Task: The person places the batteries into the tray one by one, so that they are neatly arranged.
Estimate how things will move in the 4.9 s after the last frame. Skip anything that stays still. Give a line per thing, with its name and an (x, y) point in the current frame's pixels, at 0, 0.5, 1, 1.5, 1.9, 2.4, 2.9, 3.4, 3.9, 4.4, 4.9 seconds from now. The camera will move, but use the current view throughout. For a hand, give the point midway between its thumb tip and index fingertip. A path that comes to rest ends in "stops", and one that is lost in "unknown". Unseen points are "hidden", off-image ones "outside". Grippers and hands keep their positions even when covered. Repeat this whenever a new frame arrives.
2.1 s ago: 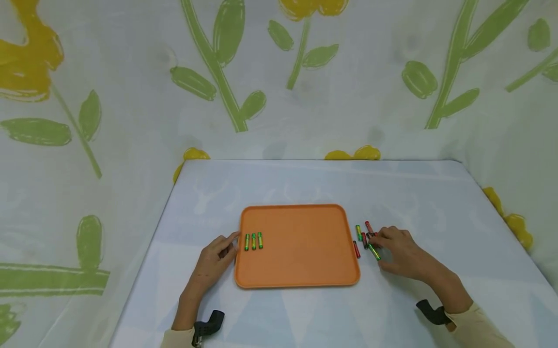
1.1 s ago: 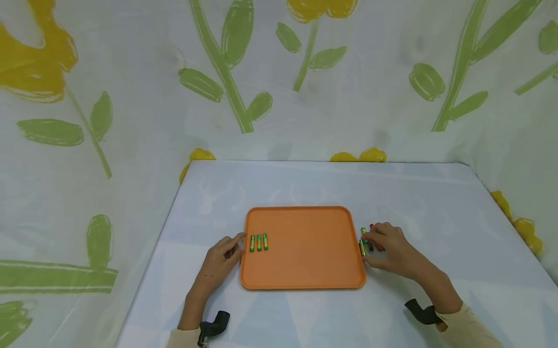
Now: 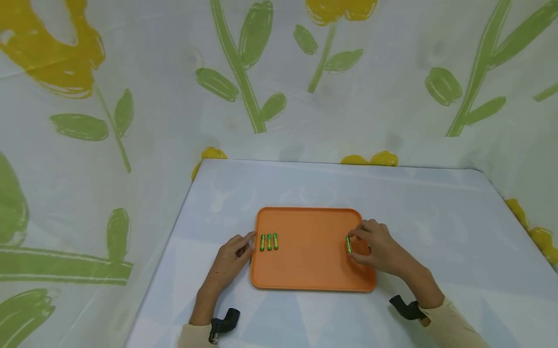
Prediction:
green battery: (349, 245) (339, 243) (333, 242) (327, 243) (322, 241) (317, 240) (311, 241) (303, 241) (296, 241) (290, 241) (285, 241)
right hand: (348, 251) (339, 249) (331, 247) (326, 247) (322, 246) (315, 245) (309, 245) (301, 245) (294, 244) (287, 244) (282, 245)

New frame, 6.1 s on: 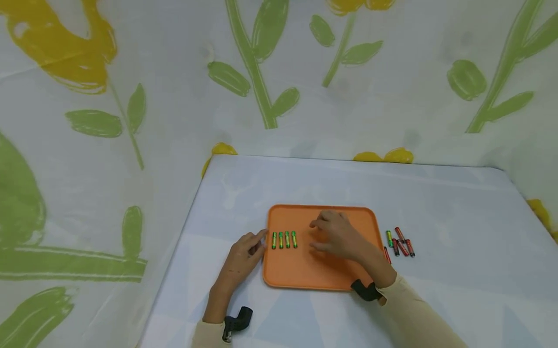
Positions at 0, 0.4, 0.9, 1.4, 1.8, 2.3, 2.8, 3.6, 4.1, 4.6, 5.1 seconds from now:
green battery: (390, 239) (390, 239) (390, 239) (390, 239) (391, 239) (391, 238) (386, 238) (362, 238) (350, 239) (339, 239) (332, 238)
right hand: (309, 240) (338, 239) (370, 239) (387, 240) (390, 242) (390, 241) (384, 241) (360, 242) (349, 243) (337, 243) (329, 243)

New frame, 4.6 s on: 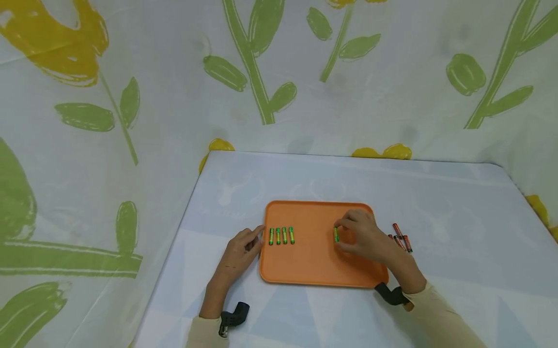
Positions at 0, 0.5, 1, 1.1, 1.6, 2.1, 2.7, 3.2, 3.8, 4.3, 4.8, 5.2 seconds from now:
green battery: (337, 235) (329, 235) (320, 234) (318, 234) (311, 235) (306, 234) (300, 234) stops
right hand: (334, 239) (326, 239) (317, 240) (316, 239) (309, 239) (303, 238) (298, 239) (296, 239) (342, 242) (378, 248) (386, 253) (389, 253)

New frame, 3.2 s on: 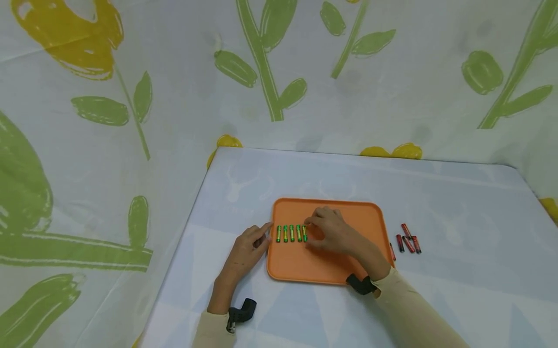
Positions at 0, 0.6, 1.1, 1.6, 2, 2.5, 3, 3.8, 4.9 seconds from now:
red and black battery: (392, 251) (392, 251) (392, 251) (395, 252) (400, 249) (385, 247) (366, 244) (339, 238) (318, 235)
right hand: (304, 237) (350, 241) (387, 248) (394, 254) (398, 254) (383, 251) (365, 248) (338, 241) (316, 237)

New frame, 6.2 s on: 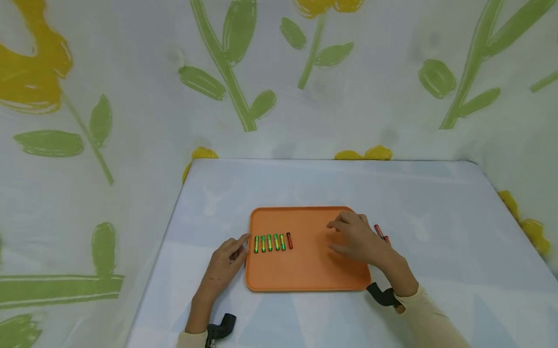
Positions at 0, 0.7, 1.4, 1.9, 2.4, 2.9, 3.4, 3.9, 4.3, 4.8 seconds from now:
red and black battery: (373, 245) (373, 245) (374, 243) (362, 241) (344, 239) (328, 238) (320, 237) (309, 238) (302, 238) (298, 239)
right hand: (328, 240) (371, 245) (373, 247) (361, 246) (342, 245) (327, 242) (318, 241) (307, 242) (300, 243) (295, 243)

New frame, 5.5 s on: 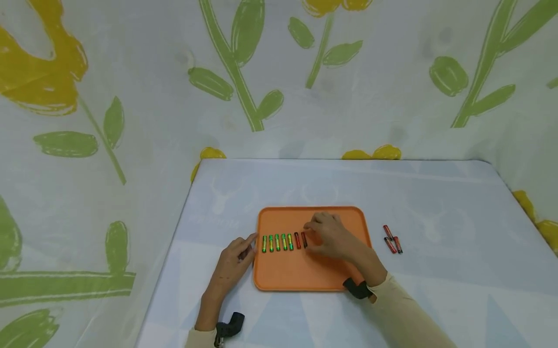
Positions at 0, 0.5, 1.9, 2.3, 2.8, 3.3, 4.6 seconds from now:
red and black battery: (391, 246) hidden (391, 246) (387, 246) (376, 242) (365, 238) (338, 239)
right hand: (304, 242) (343, 242) (390, 246) (388, 248) (376, 245) (364, 241) (337, 242)

